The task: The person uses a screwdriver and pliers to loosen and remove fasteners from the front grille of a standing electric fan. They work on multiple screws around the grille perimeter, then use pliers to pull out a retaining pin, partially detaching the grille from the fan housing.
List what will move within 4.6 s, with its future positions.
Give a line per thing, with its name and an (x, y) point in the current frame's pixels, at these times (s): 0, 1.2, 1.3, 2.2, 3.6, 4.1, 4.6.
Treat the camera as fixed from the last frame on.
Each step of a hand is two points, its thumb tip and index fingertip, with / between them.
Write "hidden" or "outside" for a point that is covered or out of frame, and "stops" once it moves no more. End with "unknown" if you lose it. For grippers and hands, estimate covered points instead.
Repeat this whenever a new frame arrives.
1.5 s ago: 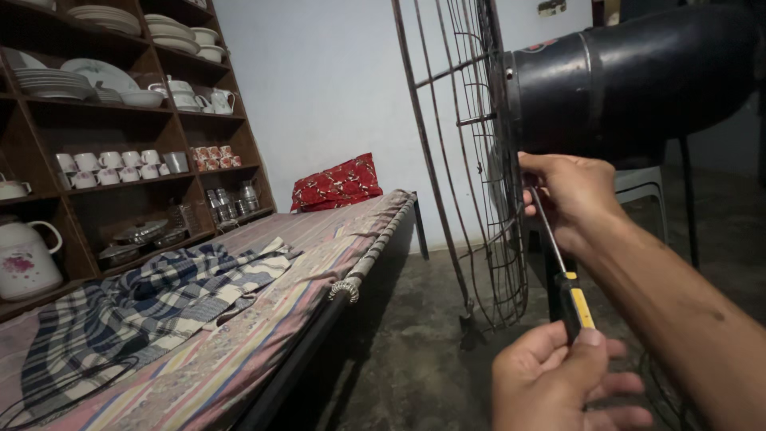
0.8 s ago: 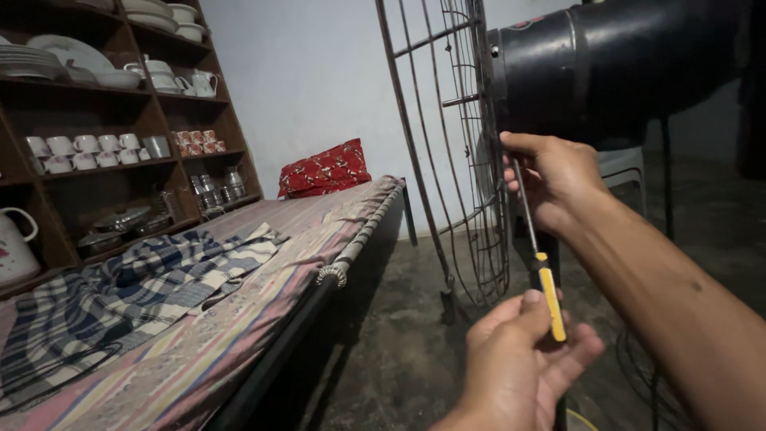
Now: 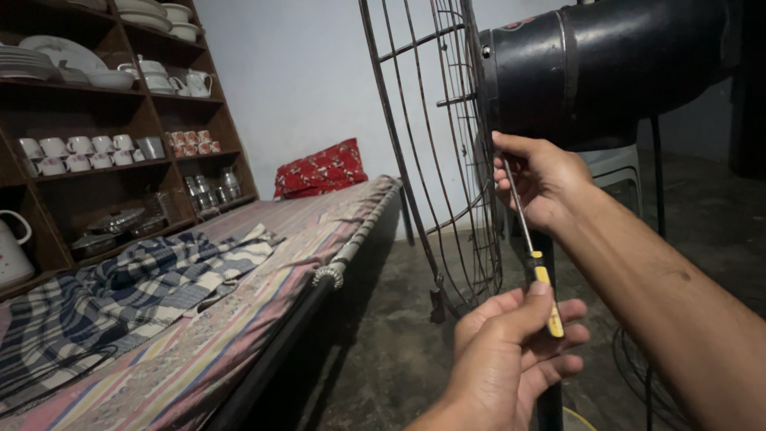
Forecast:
yellow and black screwdriver: (533, 249) (530, 247) (529, 248) (534, 250) (533, 244) (510, 247) (509, 245)
left hand: (539, 289)/(551, 296) (567, 293)/(567, 292) (566, 302)/(564, 295) (548, 300)/(564, 292) (546, 288)/(566, 284) (539, 291)/(537, 287) (536, 285)/(538, 291)
right hand: (494, 133)/(501, 152) (497, 142)/(503, 148) (498, 143)/(504, 150) (500, 143)/(498, 146) (504, 154)/(501, 159) (501, 164)/(500, 161) (500, 166)/(498, 161)

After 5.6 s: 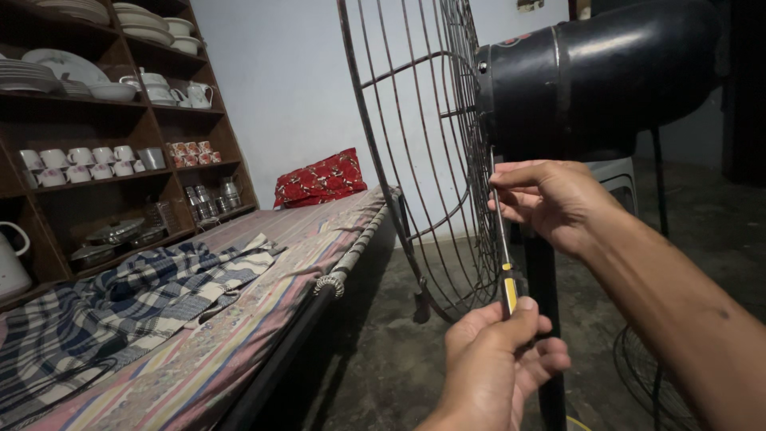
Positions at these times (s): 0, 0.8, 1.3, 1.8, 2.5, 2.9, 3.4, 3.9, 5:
left hand: (527, 299)/(535, 307) (530, 303)/(534, 308) (502, 295)/(531, 302) (507, 298)/(533, 302) (533, 305)/(541, 306) (539, 305)/(531, 299) (546, 304)/(521, 296) (540, 302)/(516, 294) (518, 300)/(517, 298)
right hand: (498, 177)/(493, 168) (497, 180)/(495, 169) (497, 171)/(491, 163) (491, 148)/(493, 158) (488, 150)/(491, 158) stops

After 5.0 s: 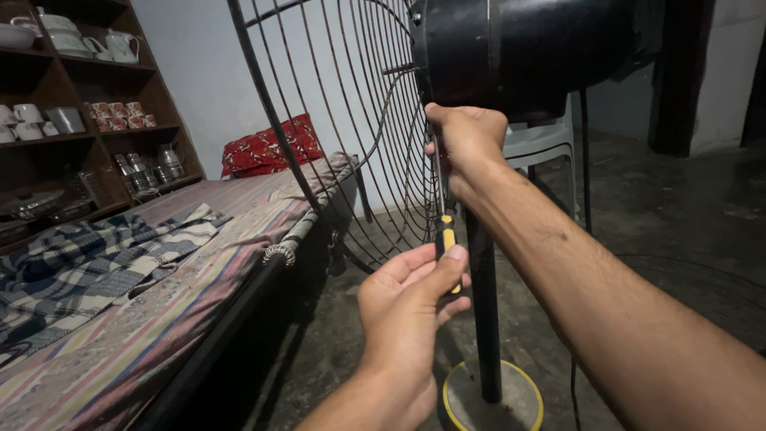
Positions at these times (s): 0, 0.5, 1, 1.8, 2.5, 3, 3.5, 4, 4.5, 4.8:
left hand: (457, 251)/(458, 251) (442, 256)/(459, 255) (452, 258)/(470, 256) (475, 266)/(472, 258) (465, 255)/(486, 258) (461, 254)/(485, 252) (477, 262)/(468, 257) (457, 255)/(475, 258) (478, 261)/(458, 253) (473, 267)/(459, 257)
right hand: (430, 105)/(427, 118) (436, 125)/(432, 119) (434, 119)/(432, 111) (434, 117)/(434, 106) (432, 112)/(430, 108) (437, 126)/(435, 130) (436, 128)/(436, 126) (444, 133)/(435, 137) stops

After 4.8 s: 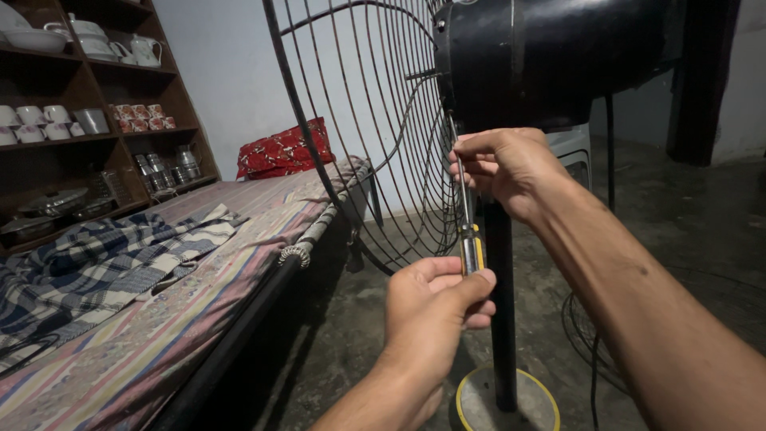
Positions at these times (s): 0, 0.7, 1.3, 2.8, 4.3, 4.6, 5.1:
left hand: (488, 273)/(474, 263) (477, 262)/(490, 273) (473, 261)/(485, 269) (484, 267)/(487, 270) (481, 277)/(466, 262) (472, 274)/(478, 262) (483, 277)/(470, 263)
right hand: (460, 147)/(457, 144) (452, 156)/(453, 152) (458, 131)/(453, 138) (450, 112)/(447, 123) (447, 123)/(445, 122) (446, 127)/(442, 122) (448, 131)/(448, 124)

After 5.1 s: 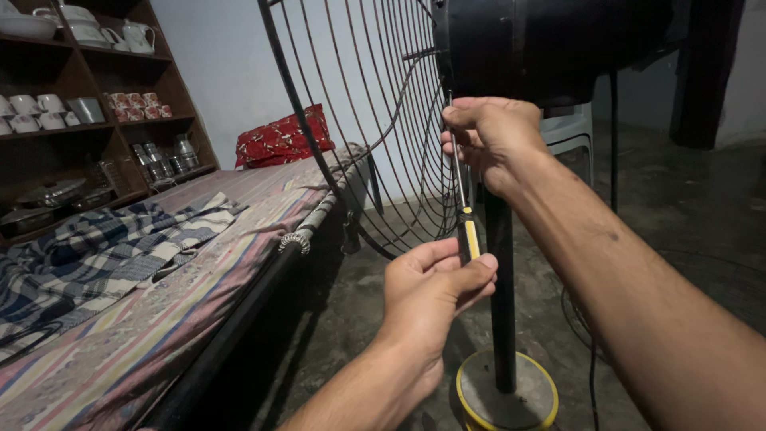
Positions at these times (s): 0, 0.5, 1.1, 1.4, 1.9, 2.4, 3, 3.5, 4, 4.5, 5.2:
yellow and black screwdriver: (464, 199) (466, 199) (465, 199) (458, 202) (463, 200) (458, 202) (454, 201) (456, 211) stops
left hand: (488, 262)/(474, 248) (485, 258)/(489, 247) (490, 256)/(489, 247) (493, 259)/(490, 255) (479, 253)/(492, 254) (474, 254)/(486, 261) (468, 247)/(481, 255) (469, 255)/(481, 265) (466, 256)/(477, 270) (465, 257)/(478, 271) (462, 256)/(473, 264)
right hand: (452, 113)/(452, 106) (451, 123)/(450, 124) (455, 120)/(449, 124) (453, 123)/(448, 122) (452, 123)/(449, 126) (452, 127)/(452, 124) (447, 127)/(446, 128) (446, 97)/(448, 114) (449, 85)/(450, 109) (456, 86)/(452, 100) (457, 84)/(461, 97)

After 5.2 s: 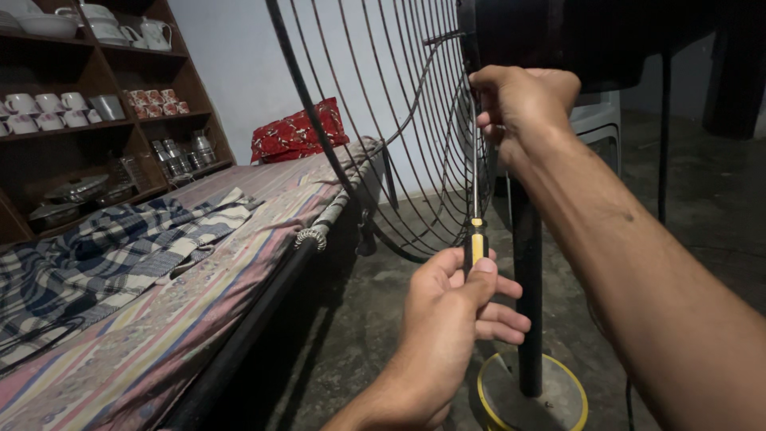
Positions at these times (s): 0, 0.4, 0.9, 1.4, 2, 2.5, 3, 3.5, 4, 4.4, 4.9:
yellow and black screwdriver: (476, 210) (475, 209) (475, 208) (472, 208) (473, 209) (470, 209) (470, 212) (470, 211) (470, 211) (470, 212) (488, 239)
left hand: (486, 257)/(497, 265) (483, 256)/(495, 266) (484, 254)/(497, 266) (483, 255)/(495, 268) (484, 254)/(496, 267) (482, 255)/(495, 268) (481, 257)/(493, 270) (479, 257)/(491, 269) (481, 255)/(492, 267) (482, 257)/(491, 270) (501, 291)/(506, 298)
right hand: (480, 75)/(485, 88) (479, 77)/(479, 92) (482, 83)/(481, 91) (478, 81)/(480, 92) (478, 85)/(475, 96) (478, 80)/(479, 95) (475, 83)/(477, 95) (478, 85)/(487, 97) (478, 86)/(470, 100) (479, 85)/(483, 97) (495, 113)/(494, 125)

